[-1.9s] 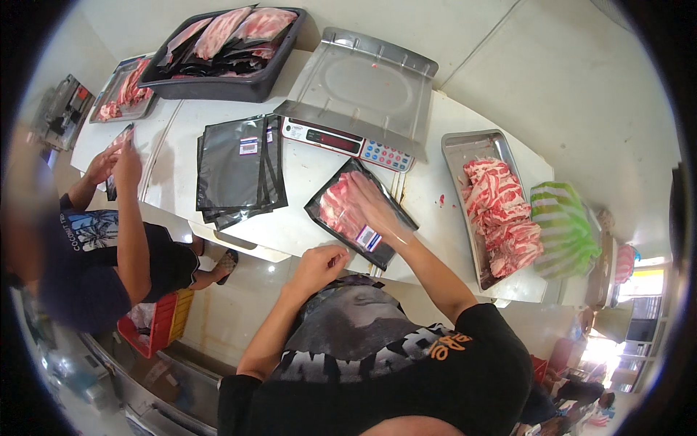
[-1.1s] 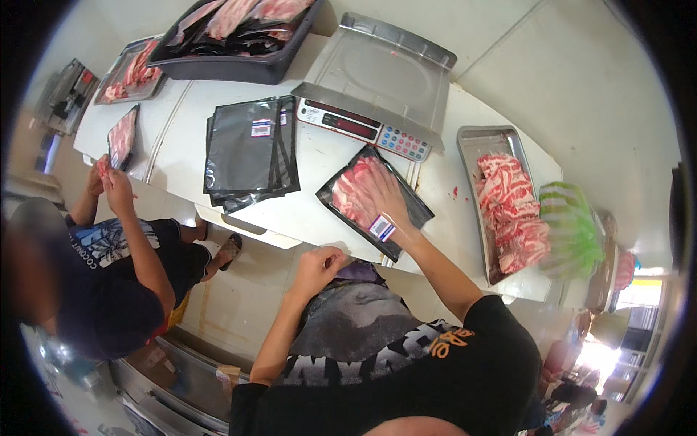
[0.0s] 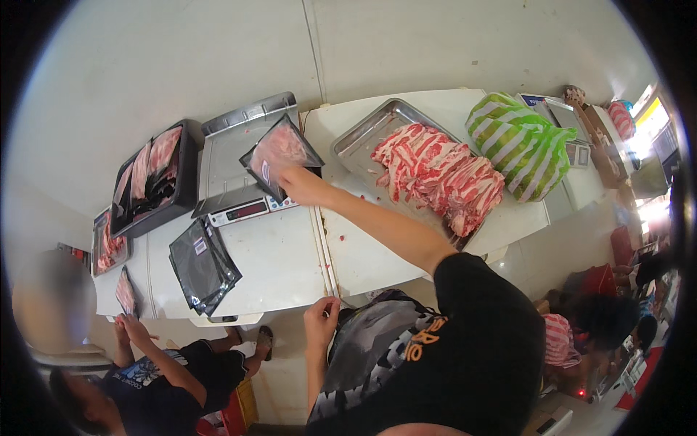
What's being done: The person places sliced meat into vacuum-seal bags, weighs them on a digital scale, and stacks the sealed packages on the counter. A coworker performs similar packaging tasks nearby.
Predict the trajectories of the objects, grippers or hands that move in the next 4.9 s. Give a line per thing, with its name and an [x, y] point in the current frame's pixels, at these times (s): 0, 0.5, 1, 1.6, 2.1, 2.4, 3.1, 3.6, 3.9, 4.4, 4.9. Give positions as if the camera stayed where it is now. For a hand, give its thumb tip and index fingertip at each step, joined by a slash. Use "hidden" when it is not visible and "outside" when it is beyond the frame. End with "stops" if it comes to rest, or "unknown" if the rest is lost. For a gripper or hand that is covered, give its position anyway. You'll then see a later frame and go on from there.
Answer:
stack of sliced meat strips: hidden hidden hidden hidden hidden hidden hidden [437, 162] [440, 161] [442, 113] [226, 167]
left hand: [337, 300]/[335, 299] [303, 278]/[295, 274] [302, 276]/[295, 273] [301, 275]/[296, 272] [300, 275]/[297, 272] [300, 276]/[297, 273] [298, 275]/[295, 273] [299, 276]/[296, 273] [298, 276]/[296, 274] [304, 276]/[303, 275] [270, 319]/[268, 317]
right hand: [281, 176]/[272, 170] [415, 229]/[406, 219] [479, 174]/[466, 158] [467, 157]/[464, 144] [430, 194]/[428, 157] [427, 192]/[427, 153] [428, 190]/[424, 153] [446, 169]/[445, 142] [452, 153]/[453, 138] [451, 94]/[454, 66] [216, 131]/[219, 116]

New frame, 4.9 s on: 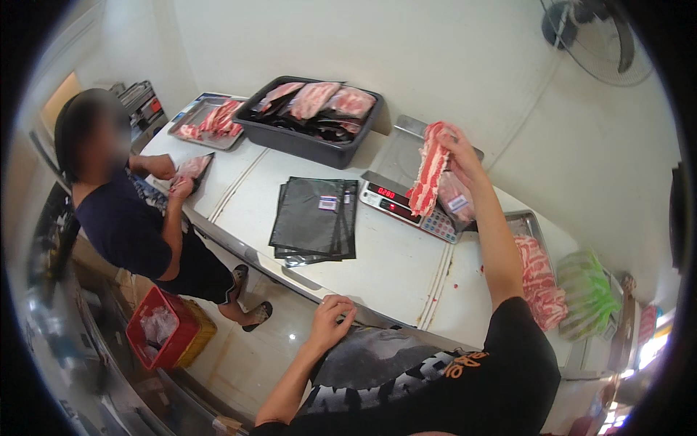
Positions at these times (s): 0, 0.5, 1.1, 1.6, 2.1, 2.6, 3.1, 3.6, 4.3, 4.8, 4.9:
stack of sliced meat strips: [430, 169] [410, 165] stops
left hand: [355, 312]/[354, 309] [330, 307]/[329, 304] [351, 304]/[350, 296] [352, 304]/[351, 297] [361, 301]/[355, 295] [358, 294]/[351, 285] [362, 287]/[353, 278] [392, 288]/[382, 280] [388, 291]/[377, 288] [442, 244]/[451, 251] [444, 235]/[456, 240]
right hand: [443, 137]/[443, 127] [430, 152]/[439, 136] [450, 319]/[454, 308] [450, 318]/[456, 308] [456, 309]/[469, 298] [510, 245]/[501, 239] [503, 226]/[482, 227] [508, 236]/[488, 235] [496, 224]/[479, 230] [480, 212]/[471, 217] [489, 209]/[480, 215]

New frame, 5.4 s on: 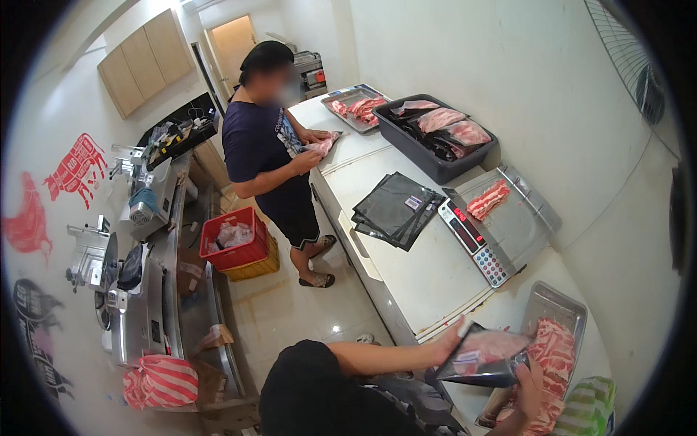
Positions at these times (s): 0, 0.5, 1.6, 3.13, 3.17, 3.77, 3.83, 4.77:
black vacuum bag with sliced meat: [487, 354] [437, 299] [437, 299] [437, 300] [437, 300] [424, 285] [425, 285] [431, 272]
stack of sliced meat strips: [488, 199] [488, 199] [509, 222] [492, 342] stops
left hand: [466, 309]/[493, 331] [334, 261]/[339, 261] [325, 262]/[330, 264] [403, 272]/[397, 277] [405, 270]/[399, 274] [391, 252]/[389, 248] [391, 251]/[389, 248] [464, 349]/[478, 343]
right hand: [522, 363]/[520, 352] [472, 295]/[483, 308] [499, 220]/[510, 219] [467, 322]/[470, 320] [468, 321]/[471, 319] [485, 348]/[496, 342] [486, 348]/[496, 343] [506, 335]/[508, 330]

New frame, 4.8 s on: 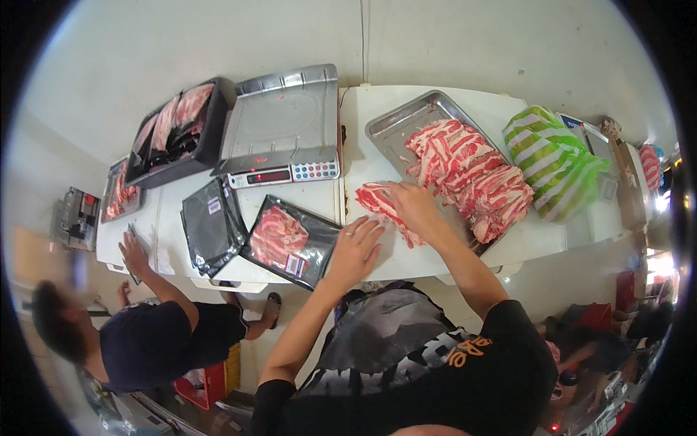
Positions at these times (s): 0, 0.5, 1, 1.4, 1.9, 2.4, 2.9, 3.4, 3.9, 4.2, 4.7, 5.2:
black vacuum bag with sliced meat: [289, 242] [289, 242] [289, 242] [289, 242] [289, 242] [287, 239] [275, 240] [275, 240] [272, 242] [268, 241] [274, 237] [279, 242]
small portion of meat slices: hidden [375, 207] [390, 243] [383, 229] [364, 242] [388, 264] [317, 258] [288, 244] [280, 255] [278, 255] hidden hidden
left hand: [379, 246]/[381, 231] [342, 205]/[345, 193] [363, 230]/[354, 210] [314, 226]/[303, 209] [318, 235]/[314, 226] [333, 266]/[324, 268] [326, 261]/[326, 259] [327, 265]/[323, 267] [327, 276]/[326, 273] [325, 277]/[323, 277] [278, 252]/[280, 249] [267, 251]/[261, 249]
right hand: [394, 195]/[392, 188] [382, 208]/[372, 205] [416, 203]/[364, 202] [384, 199]/[357, 189] [370, 235]/[330, 213] [390, 255]/[363, 242] [306, 244]/[289, 243] [293, 241]/[286, 235] [283, 260]/[273, 249] [305, 269]/[293, 263] [295, 264]/[286, 257] [314, 268]/[305, 262]

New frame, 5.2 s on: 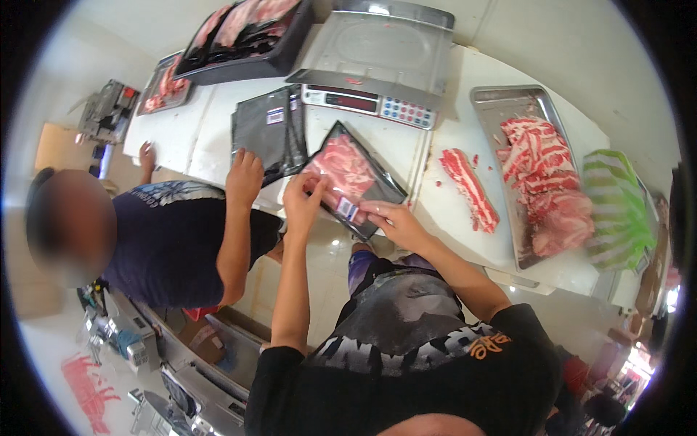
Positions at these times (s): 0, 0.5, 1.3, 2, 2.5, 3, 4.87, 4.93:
small portion of meat slices: hidden hidden [485, 173] [498, 183] [451, 194] [436, 193] [417, 242] [412, 239]
left hand: [324, 181]/[316, 177] [391, 222]/[391, 220] [448, 220]/[441, 204] [452, 180]/[460, 174] [428, 176]/[443, 173] [437, 179]/[441, 170] [381, 221]/[374, 220] [382, 221]/[376, 220]
right hand: [373, 216]/[364, 207] [465, 198]/[476, 177] [484, 173]/[490, 173] [516, 213]/[512, 180] [464, 213]/[456, 185] [457, 213]/[469, 173] [439, 223]/[409, 215] [429, 219]/[400, 210]

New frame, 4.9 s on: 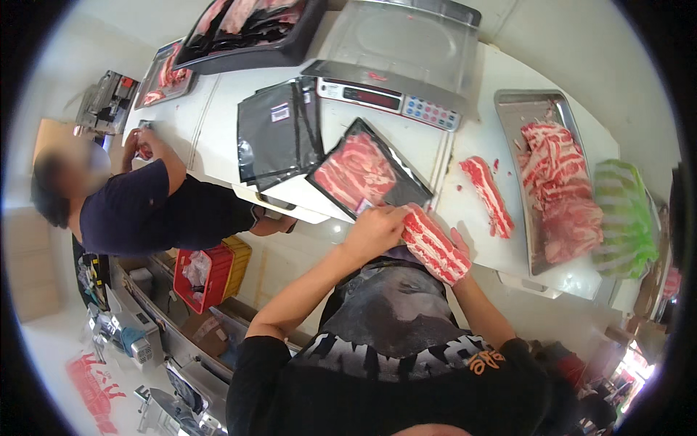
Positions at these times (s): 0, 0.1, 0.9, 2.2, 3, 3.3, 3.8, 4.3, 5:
small portion of meat slices: [433, 244] [429, 241] [359, 181] [377, 187] [371, 183] [375, 185] [372, 181] hidden hidden
left hand: [399, 222]/[393, 221] [400, 224]/[395, 222] [404, 227]/[401, 225] [343, 176]/[345, 159] [343, 178]/[347, 162] [346, 180]/[346, 160] [348, 182]/[350, 164] [347, 183]/[352, 169] [379, 227]/[380, 210]
right hand: [456, 225]/[426, 216] [447, 221]/[417, 211] [372, 172]/[368, 153] [391, 160]/[369, 156] [378, 172]/[360, 165] [399, 190]/[390, 182] [389, 192]/[390, 187] [425, 218]/[425, 211] [476, 197]/[488, 184]

